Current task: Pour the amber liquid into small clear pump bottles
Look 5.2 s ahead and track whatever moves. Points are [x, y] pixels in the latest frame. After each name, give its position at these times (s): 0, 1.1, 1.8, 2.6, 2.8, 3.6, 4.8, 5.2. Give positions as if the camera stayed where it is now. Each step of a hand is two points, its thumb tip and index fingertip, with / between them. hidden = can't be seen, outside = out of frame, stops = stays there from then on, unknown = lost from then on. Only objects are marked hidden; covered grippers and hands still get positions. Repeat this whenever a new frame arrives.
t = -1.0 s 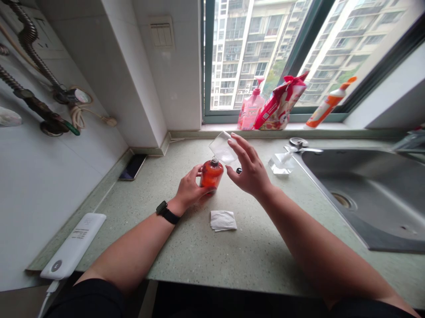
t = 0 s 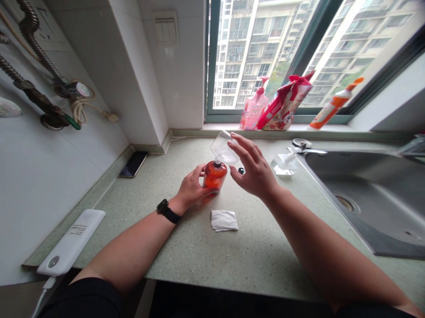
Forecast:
clear square bottle: [224, 148] [224, 149] [222, 149] [219, 150] [219, 150] [215, 152] stops
right hand: [233, 164]/[230, 141] [234, 165]/[227, 141] [233, 165]/[222, 137] [232, 164]/[214, 140] [232, 164]/[213, 140] [228, 166]/[208, 143] [232, 170]/[207, 151] [232, 170]/[208, 149]

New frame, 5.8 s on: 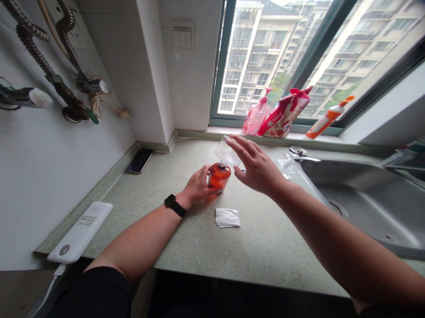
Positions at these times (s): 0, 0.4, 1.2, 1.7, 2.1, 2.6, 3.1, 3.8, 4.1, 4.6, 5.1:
amber bottle: [219, 178] [219, 177] [210, 169] [204, 166] [215, 175] [200, 163] stops
clear square bottle: [228, 151] [231, 153] [240, 166] [243, 170] [242, 171] [241, 172] [233, 180] [227, 180] [228, 180] [220, 184] [228, 192]
white pump head with tube: hidden hidden hidden hidden hidden hidden [262, 176] [260, 176] [260, 173] [258, 176] [250, 184]
left hand: [222, 190]/[216, 168] [223, 189]/[216, 169] [214, 180]/[206, 160] [209, 176]/[200, 158] [217, 186]/[213, 164] [204, 171]/[194, 153] [229, 194]/[223, 167] [227, 189]/[219, 171] [227, 190]/[219, 171] [228, 193]/[223, 173] [233, 205]/[233, 180]
right hand: [236, 165]/[225, 139] [235, 166]/[232, 138] [247, 172]/[249, 161] [249, 173]/[249, 166] [249, 173]/[246, 167] [249, 172]/[244, 167] [243, 181]/[235, 173] [258, 180]/[257, 172] [257, 177]/[256, 174] [257, 180]/[256, 176] [246, 191]/[243, 185]

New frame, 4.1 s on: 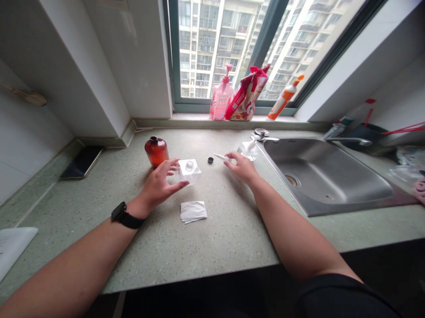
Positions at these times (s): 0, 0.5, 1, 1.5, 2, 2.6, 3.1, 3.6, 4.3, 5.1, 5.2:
clear square bottle: [190, 171] [182, 177] [190, 185] [198, 192] [195, 192] [200, 190] [189, 171] [197, 190] [187, 183] [118, 150] [118, 153]
white pump head with tube: [226, 159] [219, 163] [208, 173] [202, 178] [200, 174] [204, 179] [188, 162] [200, 179] [200, 179] [112, 139] [110, 143]
left hand: [189, 182]/[181, 162] [190, 186]/[185, 164] [196, 197]/[195, 170] [194, 200]/[197, 178] [190, 196]/[198, 176] [195, 200]/[198, 175] [187, 183]/[182, 162] [193, 200]/[198, 174] [196, 197]/[192, 170] [124, 154]/[104, 143] [125, 157]/[107, 150]
right hand: [224, 163]/[223, 160] [219, 167]/[219, 162] [207, 181]/[204, 174] [204, 183]/[194, 178] [209, 183]/[194, 171] [220, 158]/[195, 169] [228, 150]/[216, 165] [202, 185]/[196, 179] [197, 186]/[198, 177] [206, 168]/[205, 161] [205, 168]/[205, 161]

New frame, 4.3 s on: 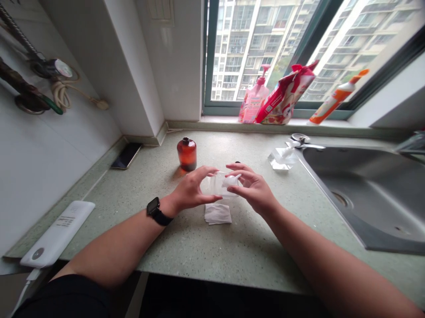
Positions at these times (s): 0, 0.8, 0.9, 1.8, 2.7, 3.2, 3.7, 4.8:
amber bottle: [187, 155] [187, 155] [187, 155] [190, 157] [205, 163] stops
clear square bottle: [215, 185] [155, 147] [153, 150] [156, 154] stops
white pump head with tube: [230, 182] [151, 137] [148, 141] [151, 144] stops
clear square bottle: [281, 159] [281, 159] [281, 159] [281, 159] [282, 159] [239, 175] [228, 185] [226, 188]
white pump head with tube: [289, 150] [289, 150] [289, 150] [289, 150] [290, 149] [246, 158] [227, 177] [232, 175]
left hand: [222, 200]/[221, 172] [158, 151]/[144, 141] [158, 154]/[145, 147] [194, 163]/[185, 150] [203, 175]/[201, 161] [226, 196]/[221, 169] [228, 202]/[220, 177] [225, 200]/[218, 178]
right hand: [225, 188]/[226, 179] [235, 171]/[233, 165] [234, 172]/[233, 165] [263, 156]/[265, 148] [275, 157]/[292, 150] [242, 182]/[241, 156] [230, 200]/[225, 169] [233, 183]/[232, 179]

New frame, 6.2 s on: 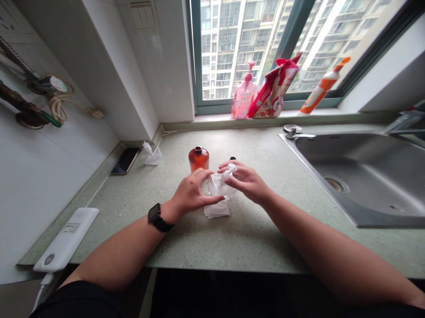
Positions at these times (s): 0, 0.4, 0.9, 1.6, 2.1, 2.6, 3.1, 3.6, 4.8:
clear square bottle: [220, 185] [218, 186] [217, 182] [217, 184] [217, 183] [219, 177] [230, 164] [233, 150] [232, 148]
white pump head with tube: [230, 170] [241, 164] [246, 167] [254, 158] [251, 160] stops
left hand: [224, 199]/[216, 177] [223, 198]/[214, 176] [222, 195]/[212, 175] [220, 195]/[212, 176] [221, 195]/[213, 175] [221, 190]/[212, 170] [191, 162]/[182, 148] [204, 179]/[197, 158] [202, 175]/[197, 158]
right hand: [224, 182]/[218, 175] [238, 169]/[232, 161] [243, 174]/[242, 165] [252, 161]/[251, 157] [248, 163]/[248, 156] [227, 194]/[218, 168] [231, 175]/[229, 158] [233, 160]/[235, 144] [236, 159]/[233, 141]

